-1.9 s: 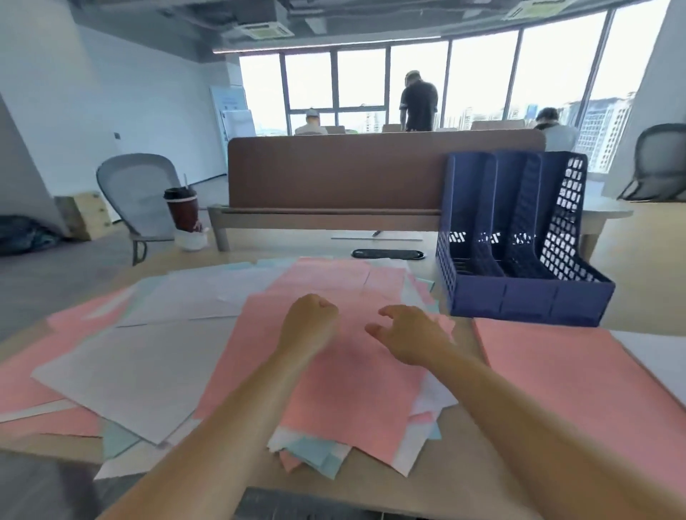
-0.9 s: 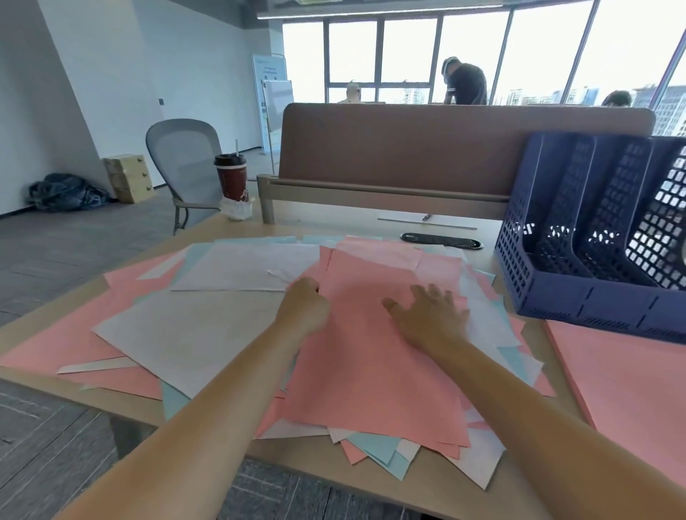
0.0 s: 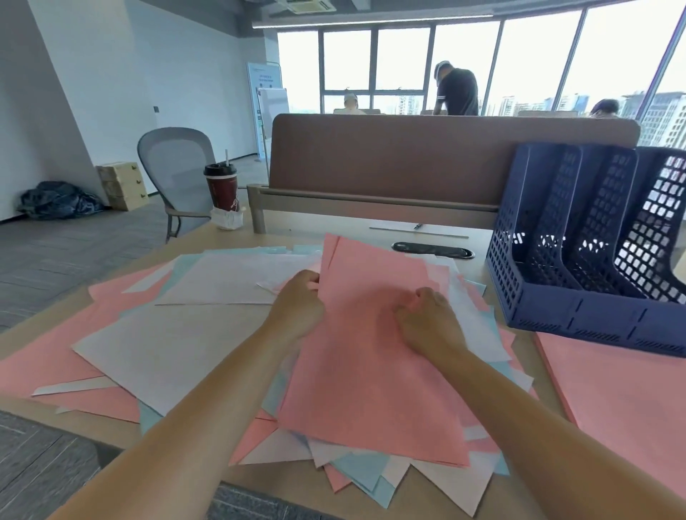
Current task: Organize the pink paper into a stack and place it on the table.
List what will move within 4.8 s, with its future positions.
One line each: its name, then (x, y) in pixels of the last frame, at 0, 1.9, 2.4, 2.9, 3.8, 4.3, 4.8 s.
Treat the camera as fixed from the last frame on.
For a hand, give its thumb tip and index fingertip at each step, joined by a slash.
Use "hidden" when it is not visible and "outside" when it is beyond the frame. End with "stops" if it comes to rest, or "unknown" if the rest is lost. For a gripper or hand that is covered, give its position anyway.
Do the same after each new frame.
stack of pink paper sheets: (373, 348) (393, 349) (417, 377) (388, 350) (356, 325) (362, 318) (365, 283)
left hand: (316, 305)/(327, 284) (328, 321)/(333, 321) (321, 307)/(320, 305) (312, 308)/(312, 309) (289, 304)/(288, 301) (296, 304)/(299, 303) (312, 274)/(311, 273)
right hand: (397, 304)/(416, 296) (448, 309)/(443, 306) (466, 326)/(451, 313) (449, 299)/(446, 298) (412, 286)/(401, 276) (415, 274)/(403, 265) (429, 250)/(426, 241)

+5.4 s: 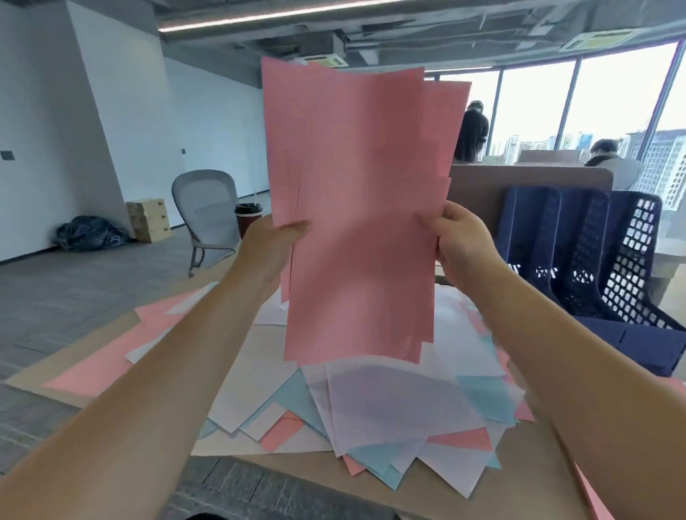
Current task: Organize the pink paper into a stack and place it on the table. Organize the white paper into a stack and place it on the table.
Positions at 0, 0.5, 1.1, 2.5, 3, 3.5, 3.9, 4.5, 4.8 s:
stack of pink paper sheets: (360, 214) (355, 279) (359, 277) (491, 288) (631, 435) (627, 448) (628, 424) stops
stack of white paper sheets: (397, 399) (397, 399) (397, 399) (397, 399) (397, 399) (397, 399) (397, 399) (397, 399) (398, 380)
left hand: (311, 224)/(312, 217) (312, 243)/(303, 246) (317, 272)/(319, 268) (469, 310)/(478, 300) (581, 402)/(589, 398) (569, 399)/(560, 367) (591, 396)/(598, 394) (411, 348)/(415, 353) (360, 345)/(341, 353)
right hand: (420, 215)/(408, 210) (389, 237)/(389, 242) (387, 273)/(387, 278) (585, 297)/(574, 297) outside outside outside (452, 353)/(457, 347) (429, 348)/(437, 356)

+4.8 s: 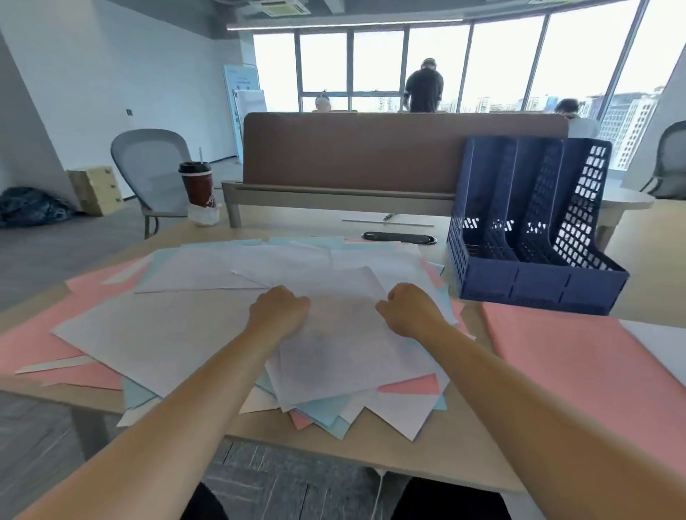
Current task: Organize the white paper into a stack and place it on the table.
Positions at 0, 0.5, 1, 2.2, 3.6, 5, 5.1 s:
stack of white paper sheets: (343, 335) (336, 315) (362, 287) (324, 262) (280, 277) (264, 334) (273, 336)
left hand: (309, 304)/(292, 314) (295, 295)/(288, 300) (330, 277)/(326, 283) (287, 277)/(290, 270) (243, 283)/(242, 274) (230, 326)/(227, 326) (237, 324)/(232, 326)
right hand: (383, 303)/(391, 311) (397, 293)/(401, 271) (411, 284)/(415, 274) (353, 263)/(366, 261) (329, 261)/(349, 261) (336, 301)/(347, 307) (336, 306)/(348, 311)

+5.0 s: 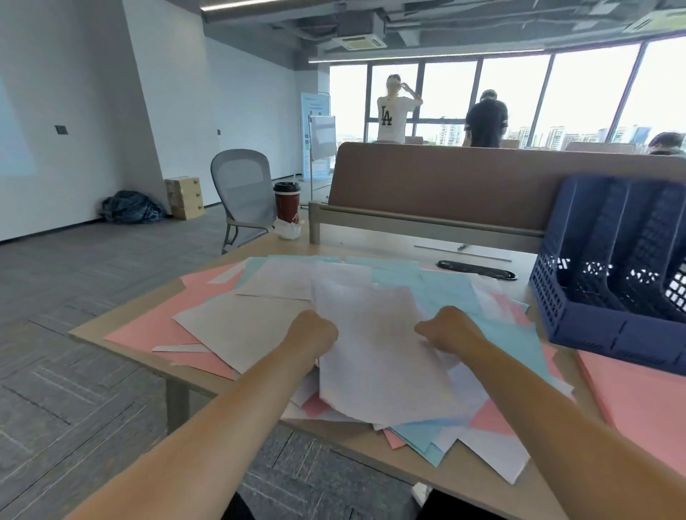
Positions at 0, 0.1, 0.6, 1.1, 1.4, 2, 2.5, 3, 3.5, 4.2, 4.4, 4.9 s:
stack of white paper sheets: (377, 352) (385, 353) (393, 356) (390, 356) (396, 339) (370, 315) (346, 289) (302, 287) (307, 290) (310, 294) (311, 293) (305, 290)
left hand: (328, 337)/(327, 337) (334, 336)/(332, 338) (344, 329)/(340, 326) (343, 328)/(339, 322) (343, 324)/(332, 322) (329, 300)/(323, 304) (302, 296)/(304, 290) (262, 284)/(264, 278) (264, 282)/(264, 279) (271, 282)/(266, 278) (269, 282)/(266, 276) (261, 293)/(250, 283)
right hand: (424, 328)/(437, 336) (424, 333)/(438, 339) (429, 336)/(442, 341) (427, 348)/(439, 342) (437, 336)/(432, 332) (416, 312)/(408, 309) (395, 293)/(393, 297) (339, 277)/(342, 280) (332, 270)/(340, 270) (335, 262)/(340, 264) (340, 263)/(340, 265) (358, 279)/(356, 281)

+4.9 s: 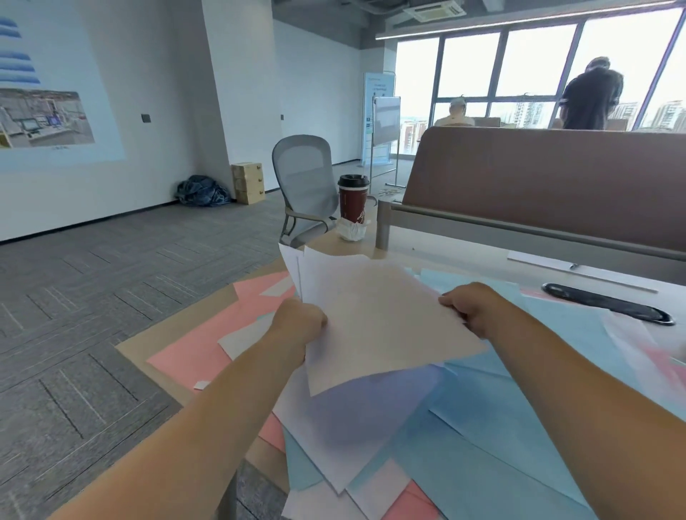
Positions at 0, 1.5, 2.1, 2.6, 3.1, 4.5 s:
stack of white paper sheets: (375, 318) (344, 362) (344, 345) (378, 330) (379, 326) (341, 378)
left hand: (322, 322)/(308, 305) (268, 354)/(262, 336) (280, 353)/(276, 340) (337, 327)/(323, 317) (324, 322)/(311, 309) (246, 362)/(255, 354)
right hand: (443, 309)/(440, 310) (394, 341)/(390, 340) (380, 332)/(404, 326) (405, 309)/(423, 311) (410, 293)/(427, 293) (400, 344)/(395, 345)

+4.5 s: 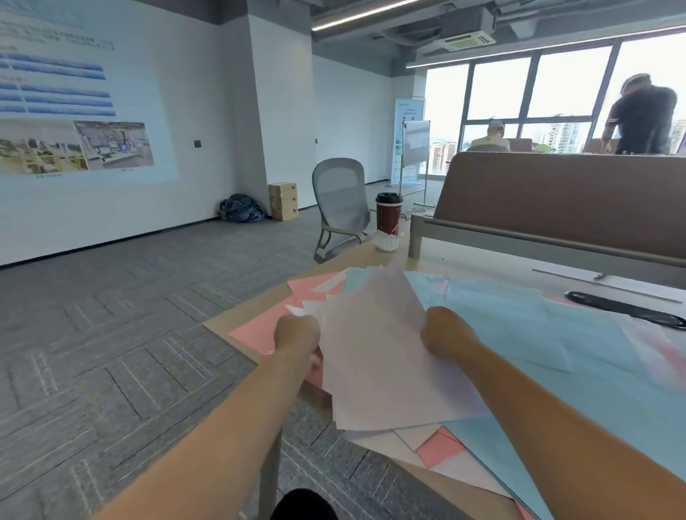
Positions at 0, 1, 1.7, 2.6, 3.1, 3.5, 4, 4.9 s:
stack of white paper sheets: (384, 352) (393, 299) (437, 266) (436, 266) (446, 267) (446, 277) (562, 273) hidden
left hand: (312, 332)/(317, 329) (338, 295)/(344, 276) (396, 239)/(389, 235) (400, 231)/(390, 220) (410, 266)/(409, 261) (417, 288)/(413, 284) (529, 282)/(509, 279) unknown
right hand: (431, 329)/(427, 330) (443, 280)/(445, 273) (493, 249)/(486, 241) (474, 237)/(474, 242) (479, 268)/(473, 270) (467, 298)/(466, 298) (628, 292)/(628, 288) unknown

